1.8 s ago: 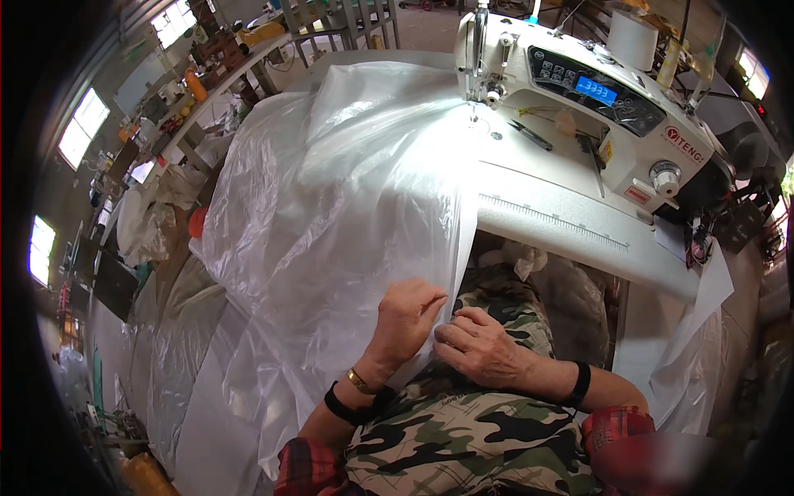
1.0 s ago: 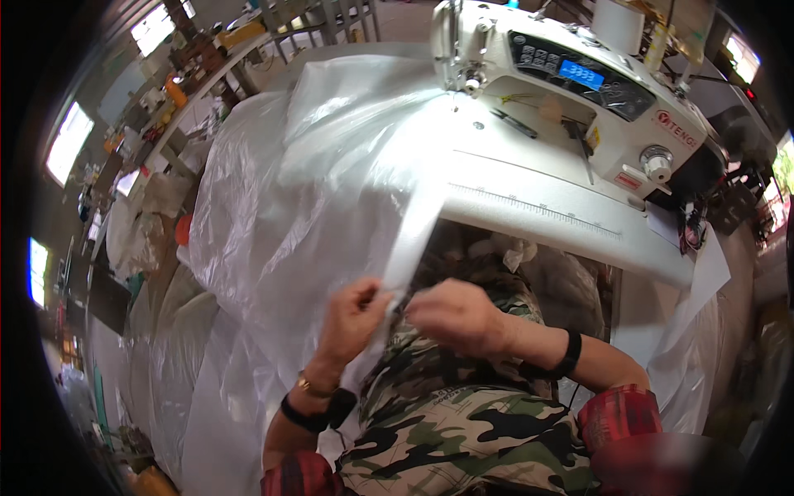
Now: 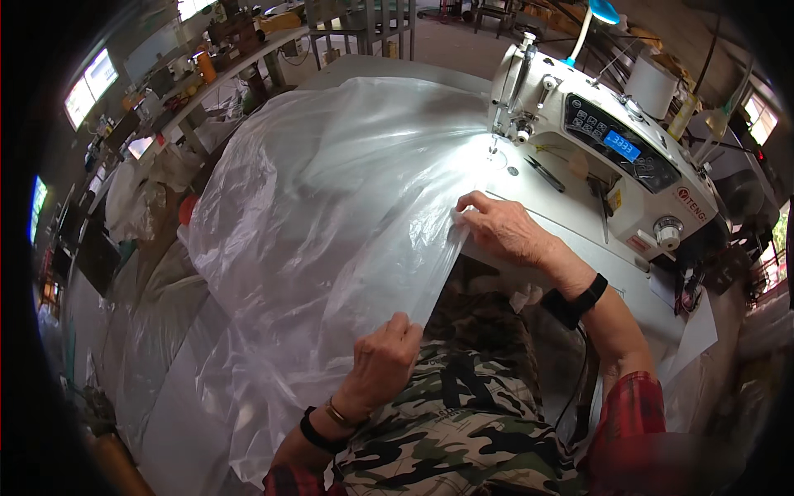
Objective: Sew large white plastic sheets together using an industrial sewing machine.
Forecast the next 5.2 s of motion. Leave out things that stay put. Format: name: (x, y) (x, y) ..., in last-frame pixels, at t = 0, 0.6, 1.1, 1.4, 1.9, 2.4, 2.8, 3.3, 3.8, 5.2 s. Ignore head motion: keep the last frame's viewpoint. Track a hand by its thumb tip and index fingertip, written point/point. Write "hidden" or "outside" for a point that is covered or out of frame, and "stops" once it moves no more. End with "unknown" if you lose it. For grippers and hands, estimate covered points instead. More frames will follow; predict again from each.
large translucent plastic sheet: (329, 229) (346, 202) (358, 183) (363, 169) (356, 163) (347, 188) (345, 202) (352, 213) (353, 218) (349, 232)
left hand: (415, 343)/(413, 339) (404, 342)/(415, 314) (428, 299)/(433, 291) (457, 241)/(447, 246) (466, 181)/(465, 178) (368, 309)/(364, 293) (372, 285)/(368, 279) (398, 288)/(374, 262) (402, 312)/(398, 305) (438, 359)/(436, 353)
right hand: (479, 228)/(463, 219) (460, 220)/(461, 204) (455, 204)/(473, 178) (460, 199)/(475, 177) (481, 192)/(475, 179) (459, 263)/(465, 262) (410, 326)/(414, 340) (459, 340)/(448, 349) (453, 345)/(443, 348) (427, 384)/(431, 377)

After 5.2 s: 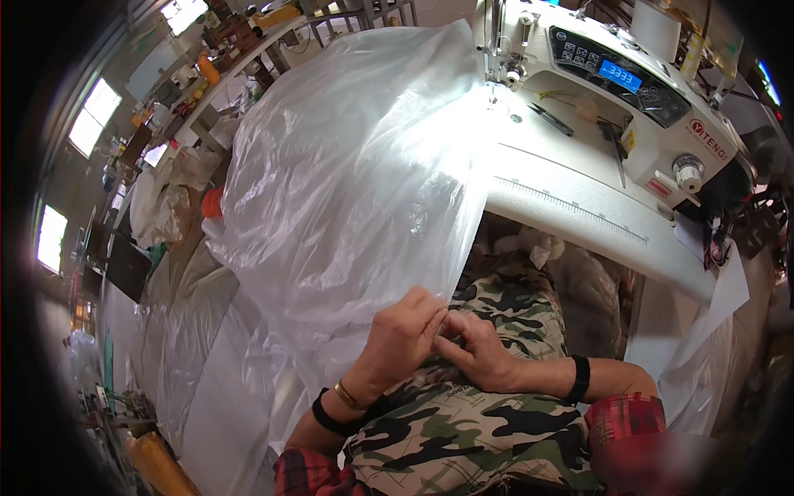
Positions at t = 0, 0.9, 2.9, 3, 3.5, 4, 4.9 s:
large translucent plastic sheet: (347, 192) (344, 174) (362, 155) (371, 150) (368, 140) (366, 131) (352, 134)
left hand: (444, 314)/(442, 308) (389, 323)/(399, 307) (404, 331)/(422, 304) (426, 332)/(441, 313) (423, 281)/(437, 265) (458, 184)/(456, 187) (418, 266)/(401, 234)
right hand: (436, 342)/(441, 335) (352, 278)/(340, 254) (480, 142)/(487, 133) (478, 145)/(489, 136) (472, 155)/(488, 127) (472, 150)/(484, 130) (498, 160)/(497, 142)

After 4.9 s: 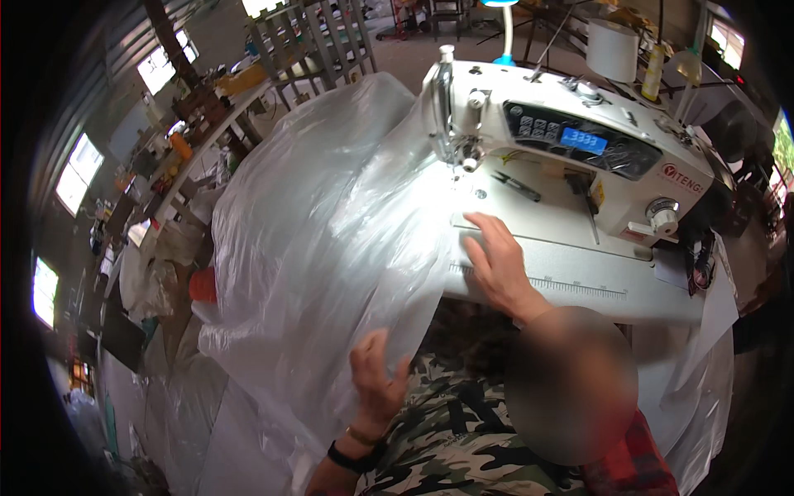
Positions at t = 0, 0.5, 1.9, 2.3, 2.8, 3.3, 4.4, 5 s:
large translucent plastic sheet: (323, 236) (327, 242) (326, 225) (324, 248) (328, 243) (327, 238) (314, 221) (301, 233)
left hand: (406, 357)/(385, 332) (385, 339)/(378, 334) (385, 325)/(388, 329) (421, 337)/(421, 331) (426, 334)/(424, 334) (428, 343)/(432, 319) (444, 229)/(442, 232) (427, 189)/(426, 192)
right hand: (471, 244)/(467, 224) (414, 345)/(420, 355) (409, 368)/(416, 375) (427, 370)/(426, 377) (425, 371)/(434, 363) (447, 239)/(453, 217) (458, 224)/(456, 213) (510, 196)/(513, 193)

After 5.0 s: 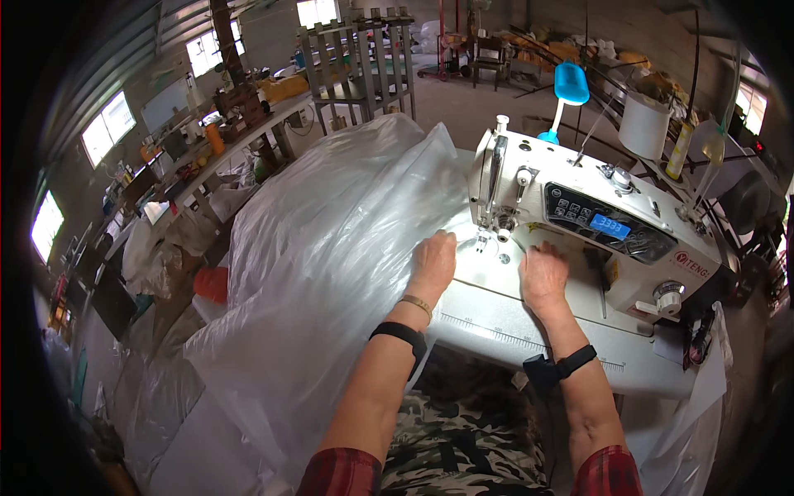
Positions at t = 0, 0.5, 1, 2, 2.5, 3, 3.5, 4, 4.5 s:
large translucent plastic sheet: (316, 260) (321, 254) (311, 266) (313, 319) (313, 319) (264, 303) hidden hidden hidden
black thread snips: (546, 250) (478, 257) (524, 265) hidden hidden hidden (553, 271) stops
matte white plastic sheet: hidden hidden hidden (294, 491) (263, 449) outside (196, 371) (218, 410) (226, 399)
left hand: (450, 244)/(448, 247) (426, 256)/(428, 247) (432, 256)/(433, 250) (332, 493)/(318, 491) (351, 473)/(356, 452) (138, 409)/(146, 374) (47, 254)/(53, 222) (102, 244)/(96, 220) (141, 266)/(148, 260)
right hand: (525, 262)/(529, 259) (475, 269)/(485, 257) (532, 270)/(535, 270) unknown

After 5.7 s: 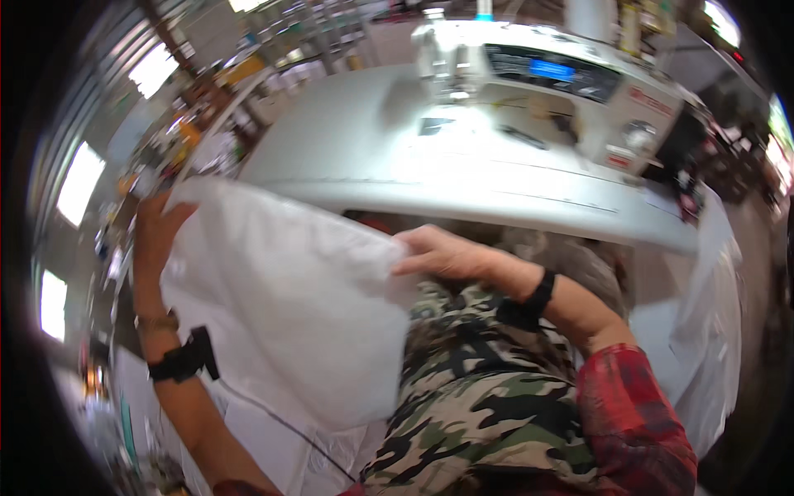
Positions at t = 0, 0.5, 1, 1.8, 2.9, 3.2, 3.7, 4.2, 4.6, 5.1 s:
matte white plastic sheet: (292, 298) (339, 282) (367, 278) (371, 280) (296, 325) (289, 337) (248, 347) (297, 274) (299, 283) (293, 291)
glossy white plastic sheet: (707, 298) (707, 298) (720, 347) (742, 272) (483, 216) (412, 224) (396, 227) (529, 270) (507, 236) (504, 247)
left hand: (180, 214)/(173, 205) (458, 297)/(466, 271) (472, 291)/(466, 286) (500, 326)/(505, 262) (259, 192)/(265, 190) (215, 203)/(218, 202) (116, 253)/(107, 259) (483, 176)/(478, 172) (453, 177)/(450, 183) (449, 184)/(448, 189)
right hand: (387, 271)/(379, 268) (476, 291)/(482, 288) (697, 288)/(703, 291) (588, 291)/(580, 277) (502, 261)/(500, 215) (461, 239)/(451, 195) (401, 231)/(392, 186) (441, 237)/(432, 229) (474, 181)/(480, 165) (483, 179)/(496, 161)

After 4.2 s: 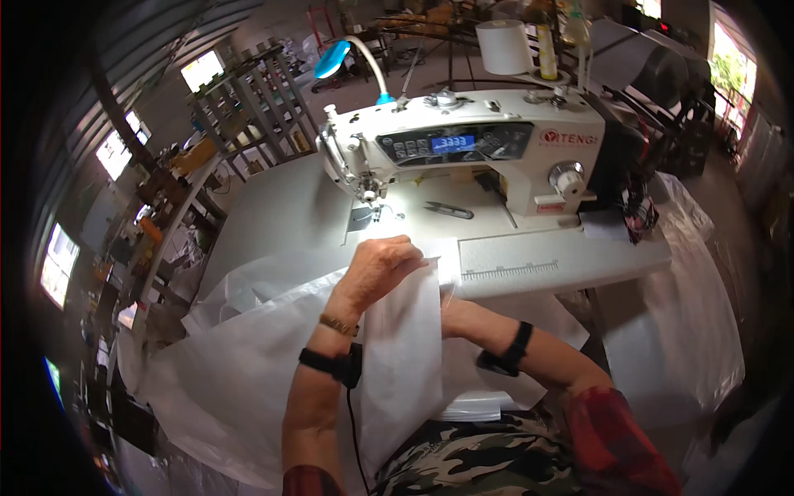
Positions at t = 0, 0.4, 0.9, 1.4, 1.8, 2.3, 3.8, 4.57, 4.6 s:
matte white plastic sheet: (267, 378) (273, 380) (270, 386) (270, 386) (270, 409) (274, 414) (314, 386) (329, 377) (332, 374)
glossy white plastic sheet: (465, 360) (453, 340) (450, 344) (462, 341) (446, 377) (439, 394) (439, 394) (502, 342) (505, 340)
left hand: (421, 261)/(416, 257) (398, 261)/(397, 266) (394, 269)/(395, 272) (389, 280)/(389, 283) (402, 308)/(401, 308) (391, 307)/(392, 306) (289, 317)/(285, 305) (333, 269)/(316, 283) (332, 265)/(316, 281)
right hand: (394, 322)/(385, 315) (420, 259)/(424, 241) (429, 256)/(438, 235) (435, 256)/(441, 254) (403, 293)/(400, 304) (410, 314)/(396, 305) (435, 271)/(422, 268) (405, 355)/(407, 337) (403, 362)/(408, 343)

